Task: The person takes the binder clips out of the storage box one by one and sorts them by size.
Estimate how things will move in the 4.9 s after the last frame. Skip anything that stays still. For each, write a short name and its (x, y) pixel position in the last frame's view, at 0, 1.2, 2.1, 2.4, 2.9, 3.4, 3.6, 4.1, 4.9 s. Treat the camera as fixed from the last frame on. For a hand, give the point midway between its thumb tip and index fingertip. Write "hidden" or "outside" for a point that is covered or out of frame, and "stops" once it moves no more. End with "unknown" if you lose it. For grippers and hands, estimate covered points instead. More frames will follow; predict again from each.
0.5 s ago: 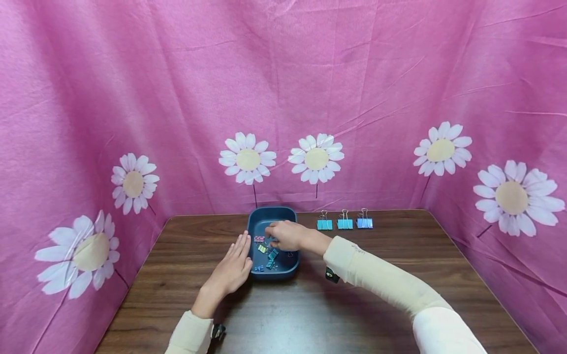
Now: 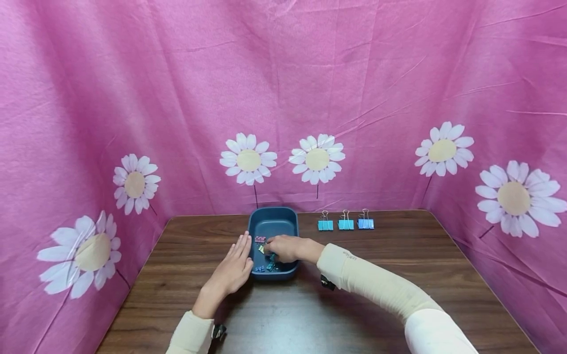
medium teal binder clip: (273, 257) (275, 256) (278, 252) (283, 246) (291, 237) (303, 231) (308, 230) (321, 230) (325, 236)
right hand: (275, 260) (278, 254) (286, 249) (290, 244) (298, 234) (311, 229) (317, 228) (331, 229) (336, 236)

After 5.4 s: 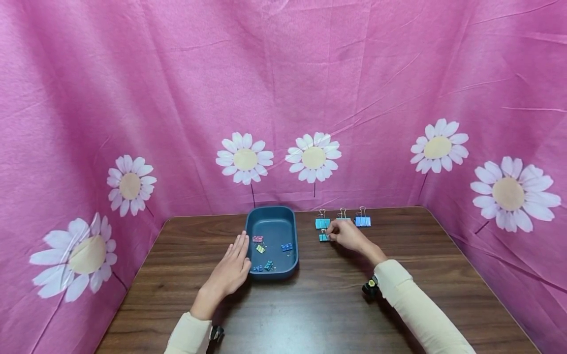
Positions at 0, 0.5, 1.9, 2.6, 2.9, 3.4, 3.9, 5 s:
right hand: (336, 238) (335, 238) (335, 235) (328, 223) (318, 220) (298, 220) (281, 231) (290, 253)

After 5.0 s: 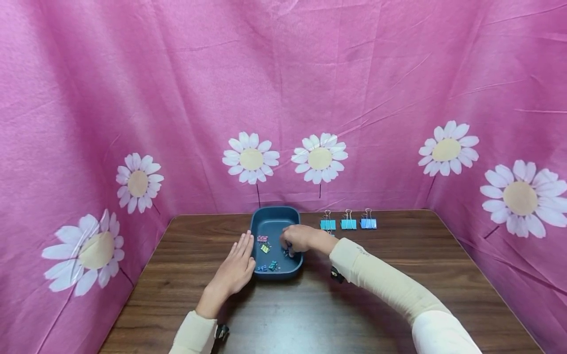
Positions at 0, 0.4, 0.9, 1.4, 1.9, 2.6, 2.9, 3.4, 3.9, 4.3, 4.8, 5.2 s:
medium blue binder clip: (290, 251) (288, 249) (286, 248) (286, 246) (289, 241) (296, 235) (302, 232) (314, 226) (330, 226) (336, 227) (344, 230) (347, 232)
right hand: (295, 254) (293, 250) (289, 250) (291, 246) (294, 240) (302, 234) (309, 230) (322, 225) (337, 225) (346, 226) (356, 228) (360, 231)

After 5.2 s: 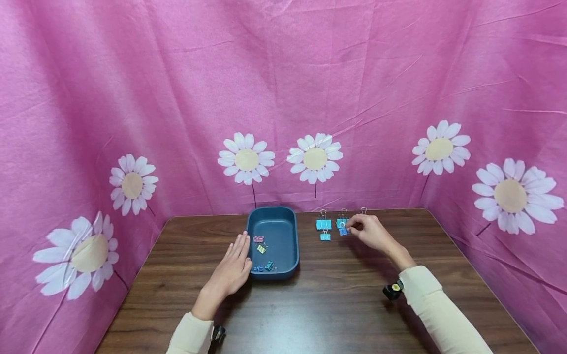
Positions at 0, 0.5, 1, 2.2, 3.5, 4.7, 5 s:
right hand: (355, 230) (357, 235) (358, 237) (354, 220) (285, 221) (265, 247) (270, 253)

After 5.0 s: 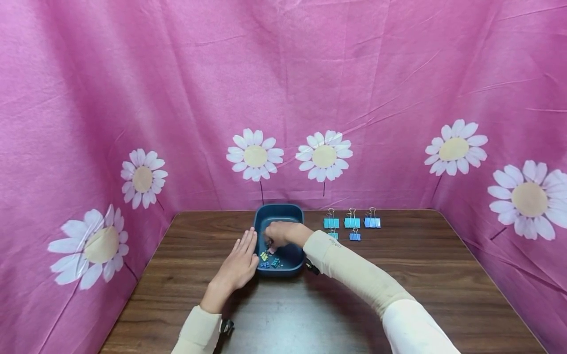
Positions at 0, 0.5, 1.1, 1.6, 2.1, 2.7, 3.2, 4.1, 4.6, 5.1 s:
pink binder clip: (268, 242) (269, 241) (273, 239) (279, 234) (287, 228) (305, 222) (324, 222) (350, 224) (359, 226) (368, 230)
right hand: (277, 251) (274, 243) (277, 238) (284, 231) (293, 226) (313, 220) (333, 219) (363, 222) (372, 225) (382, 230)

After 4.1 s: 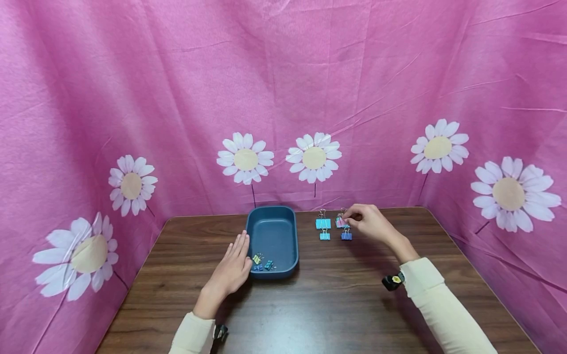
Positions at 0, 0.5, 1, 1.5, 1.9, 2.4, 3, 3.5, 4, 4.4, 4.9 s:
pink binder clip: (340, 223) (350, 225) (359, 229) (366, 232) stops
right hand: (353, 221) (363, 224) (372, 228) (378, 231) (377, 233) (377, 233) (377, 234) (378, 226) (356, 222) (332, 220) (300, 227)

